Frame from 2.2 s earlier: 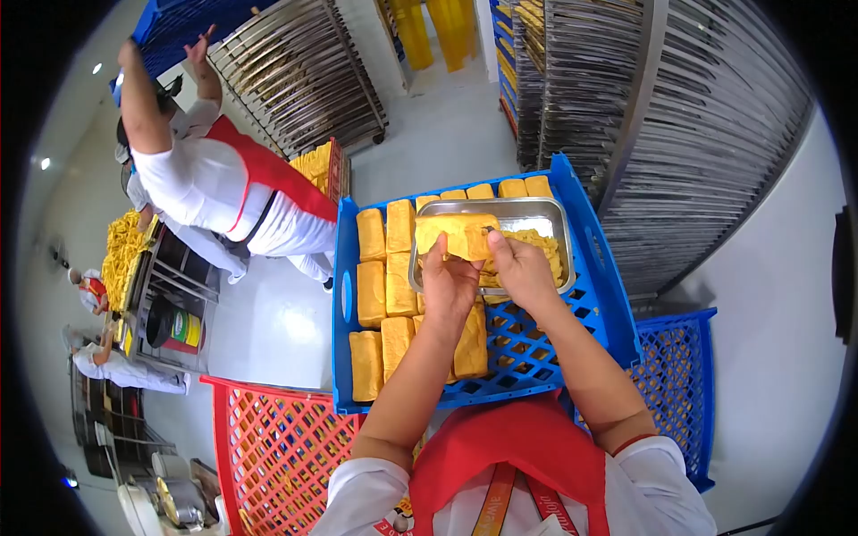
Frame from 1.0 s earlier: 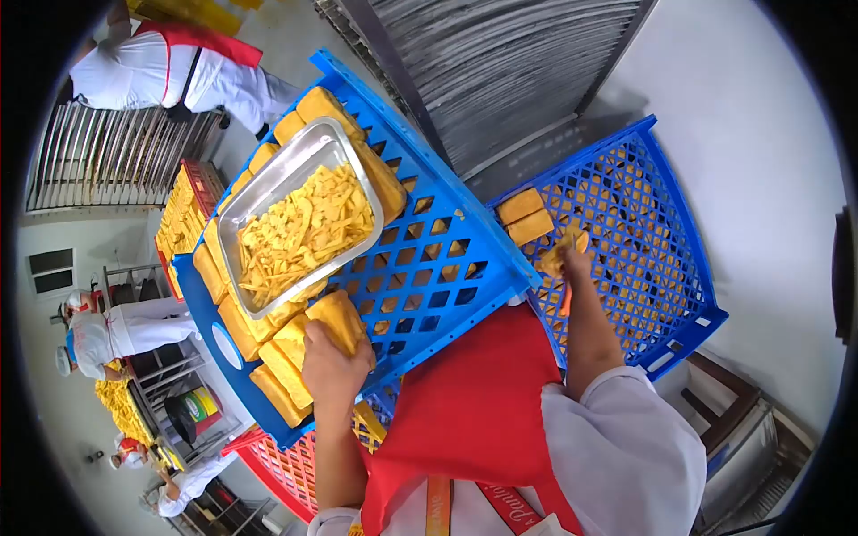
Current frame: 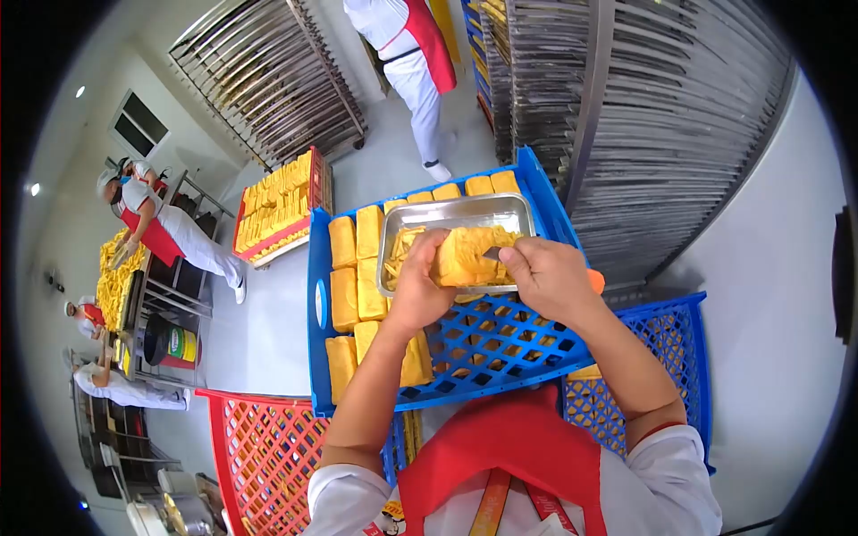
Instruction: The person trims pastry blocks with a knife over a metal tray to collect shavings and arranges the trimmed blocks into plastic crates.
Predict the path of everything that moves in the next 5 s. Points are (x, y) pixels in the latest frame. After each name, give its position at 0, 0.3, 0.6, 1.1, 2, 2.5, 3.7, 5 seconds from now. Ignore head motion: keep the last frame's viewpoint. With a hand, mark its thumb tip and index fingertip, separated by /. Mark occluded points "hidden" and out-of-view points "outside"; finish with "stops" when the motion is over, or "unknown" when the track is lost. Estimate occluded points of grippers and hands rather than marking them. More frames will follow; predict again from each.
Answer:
orange-handled knife: (543, 267) (526, 273) (510, 269) (484, 241) (512, 248) (491, 247) (657, 301) (583, 421)
yellow pastry block: (469, 256) (464, 257) (454, 254) (450, 246) (442, 226) (435, 234) (626, 234) (574, 396)
pair of yellow pastry blocks: (394, 354) (394, 354) (394, 354) (394, 354) (394, 354) (394, 354) (394, 354) (415, 355)
left hand: (455, 279)/(455, 234) (450, 277)/(440, 233) (437, 268)/(433, 230) (455, 277)/(444, 227) (428, 251)/(425, 210) (409, 220)/(422, 219) (438, 314)/(411, 296) (437, 366)/(392, 312)
right hand: (503, 253)/(521, 266) (485, 254)/(503, 272) (473, 250)/(487, 278) (452, 269)/(490, 258) (462, 242)/(494, 251) (465, 236)/(480, 245) (634, 264)/(630, 235) (589, 388)/(596, 387)

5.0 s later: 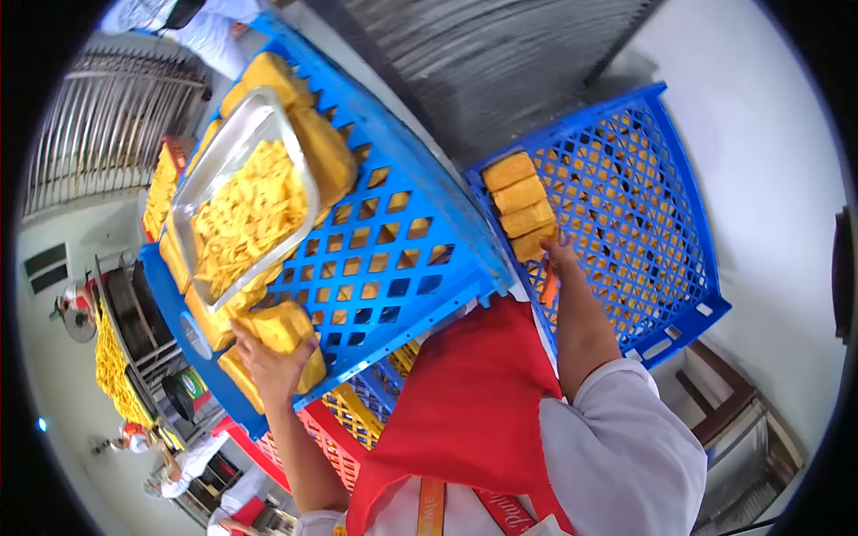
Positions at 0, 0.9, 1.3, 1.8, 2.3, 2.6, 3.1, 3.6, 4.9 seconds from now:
orange-handled knife: (550, 284) (169, 335) (166, 312) (172, 244) (179, 245) (174, 237) (167, 240) (157, 209) (213, 365)
yellow pastry block: (535, 243) (485, 337) stops
pair of yellow pastry blocks: (283, 343) (192, 363) (183, 360) (158, 303) (151, 277) (156, 287) (151, 281) (153, 266) (148, 283)
left hand: (308, 343)/(230, 322) (236, 387)/(132, 371) (220, 378)/(124, 369) (195, 323)/(100, 316) (185, 303)/(99, 283) (189, 320)/(101, 272) (185, 313)/(100, 275) (124, 280)/(143, 241) (133, 322)/(140, 269)
right hand: (542, 241)/(553, 234) (144, 361)/(178, 324) (144, 351)/(183, 309) (139, 270)/(191, 261) (148, 285)/(187, 255) (157, 299)/(195, 248) (145, 297)/(190, 248) (145, 245)/(194, 204) (127, 317)/(177, 339)

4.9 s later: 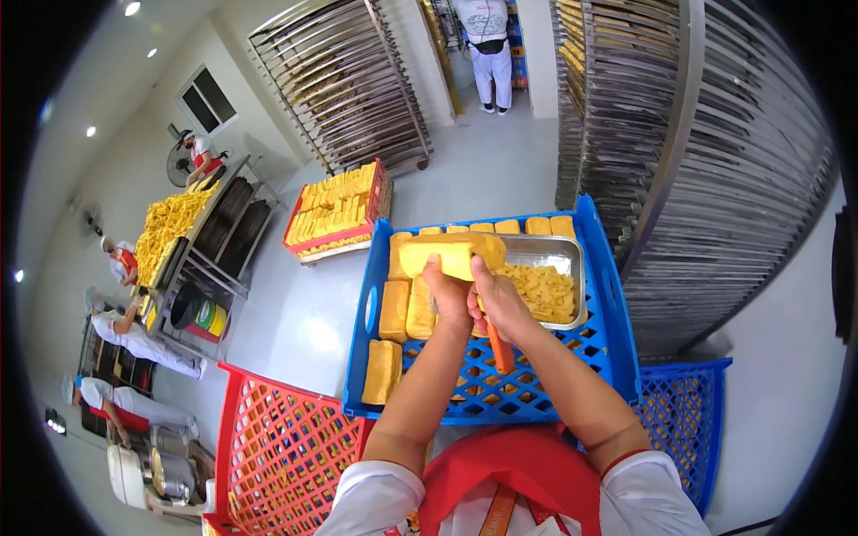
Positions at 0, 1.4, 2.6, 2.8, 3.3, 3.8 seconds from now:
orange-handled knife: (496, 338) (559, 289) (521, 261) (515, 268) (551, 261) (482, 348)
pair of yellow pastry blocks: (450, 255) (448, 244) (462, 243) (462, 246) (409, 258) (352, 340)
left hand: (424, 256)/(452, 241) (452, 240)/(403, 227) (425, 228)/(463, 221) (428, 236)/(464, 225) (444, 247)/(400, 230) (421, 280)/(388, 262)
right hand: (475, 258)/(473, 303) (514, 274)/(539, 288) (485, 281)/(522, 268) (484, 280)/(519, 273) (528, 276)/(545, 247) (451, 274)/(435, 277)

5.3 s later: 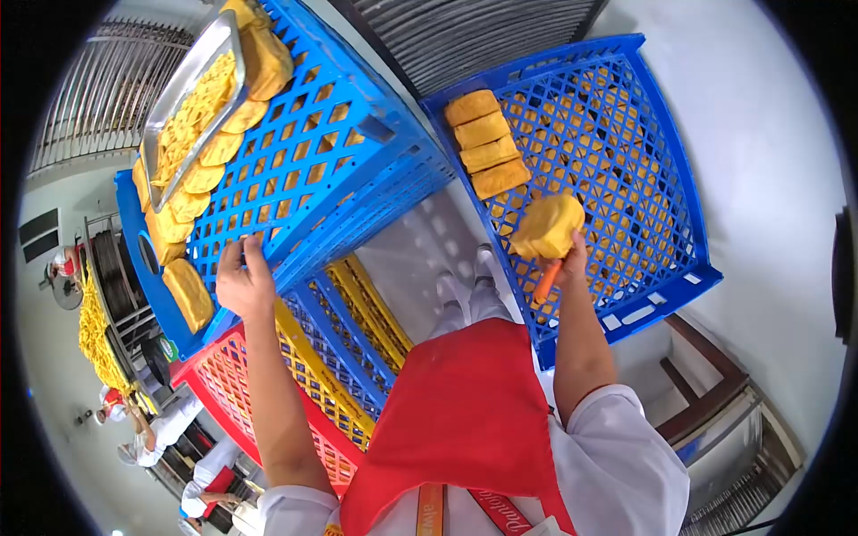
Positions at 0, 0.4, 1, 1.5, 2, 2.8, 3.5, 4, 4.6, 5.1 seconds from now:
orange-handled knife: (548, 279) (542, 281) (539, 228) (166, 139) (177, 184) (170, 215) (154, 237) (151, 230) (173, 201) (139, 222)
metal tray of shavings: (194, 111) (194, 111) (194, 111) (194, 111) (182, 181) (241, 212) stops
pair of yellow pastry blocks: (547, 226) (530, 226) (506, 216) (513, 211) stops
yellow pastry block: (188, 295) (188, 295) (188, 295) (189, 271) (148, 340) (168, 253) (162, 256) (150, 237) (172, 251) (171, 241)
left hand: (250, 237)/(249, 242) (247, 239)/(251, 242) (242, 245)/(230, 245) (198, 271)/(165, 281) (145, 331)/(124, 360) (186, 265)/(143, 251) (170, 264)/(137, 245) (165, 248)/(123, 242) (136, 253)/(156, 230) (137, 241)/(152, 218)
right hand: (572, 228)/(554, 233) (547, 240)/(549, 241) (545, 180)/(539, 187) (169, 178)/(164, 137) (191, 232)/(180, 228) (157, 245)/(189, 222) (141, 272)/(170, 245) (141, 274)/(178, 227) (158, 230)/(184, 205) (132, 263)/(152, 237)

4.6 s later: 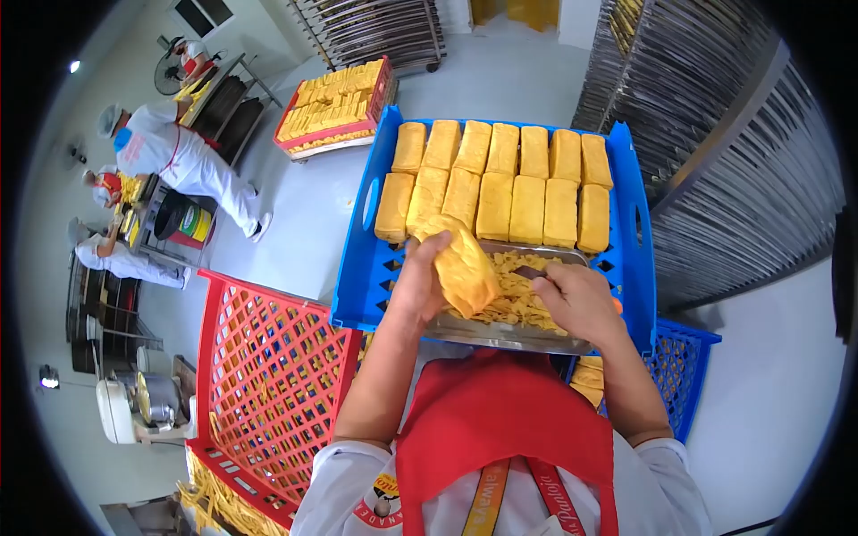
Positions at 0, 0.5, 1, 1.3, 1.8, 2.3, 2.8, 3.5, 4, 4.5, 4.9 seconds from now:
orange-handled knife: (566, 288) (559, 280) (559, 295) (562, 283) (653, 445) (547, 453) (629, 412) (563, 269) (561, 275) (555, 288) (550, 289)
yellow pastry block: (459, 265) (481, 268) (472, 251) (535, 241) (687, 403) (568, 431) hidden hidden hidden hidden hidden
pair of yellow pastry blocks: (410, 205) (410, 205) (410, 205) (410, 205) (410, 205) (409, 206) (421, 199) (479, 295) (494, 297) (473, 256) (468, 246)
left hand: (445, 234)/(451, 230) (460, 232)/(483, 233) (453, 213)/(446, 215) (525, 233)/(489, 201) (420, 196)/(385, 180) (422, 196)/(391, 176) (437, 219)/(399, 167) (482, 331)/(446, 239) (487, 322)/(473, 233) (474, 294)/(438, 201) (482, 273)/(424, 217)
right hand: (534, 282)/(553, 289) (511, 280)/(533, 284) (504, 322)/(532, 302) (533, 292)/(564, 227) (678, 406)/(686, 416) (557, 429)/(557, 434) (649, 383)/(643, 384) (527, 255)/(544, 269) (512, 275)/(537, 283) (528, 277)/(544, 292) (526, 271)/(532, 288)

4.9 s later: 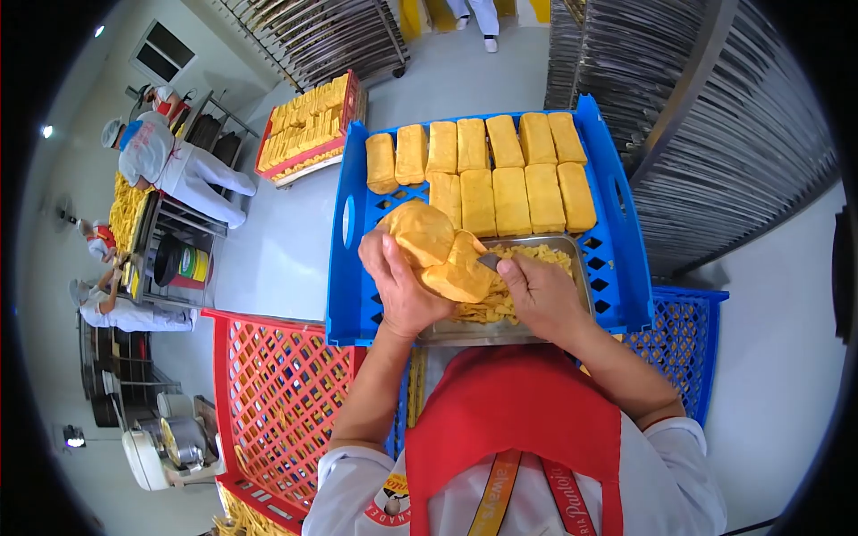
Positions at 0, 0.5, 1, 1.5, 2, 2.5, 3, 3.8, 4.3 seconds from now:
orange-handled knife: (530, 279) (534, 284) (541, 273) (552, 260) (542, 249) (551, 252) (558, 247) (556, 254) (567, 273)
pair of yellow pastry blocks: (437, 251) (454, 256) (427, 249) (457, 266) (463, 277) (471, 271) (469, 260) (458, 244) (434, 229)
left hand: (461, 273)/(387, 231) (469, 273)/(400, 230) (456, 280)/(391, 213) (428, 232)/(479, 236) (445, 236)/(491, 242) (462, 236)/(506, 240) (454, 225)/(491, 230) (431, 199)/(481, 204) (389, 197)/(447, 190)
right hand: (501, 265)/(512, 281) (500, 273)/(513, 287) (518, 288)/(543, 289) (502, 267)/(527, 264) (487, 265)/(514, 257) (492, 293)/(528, 275) (502, 265)/(531, 255) (504, 267)/(529, 260) (515, 299)/(541, 276)

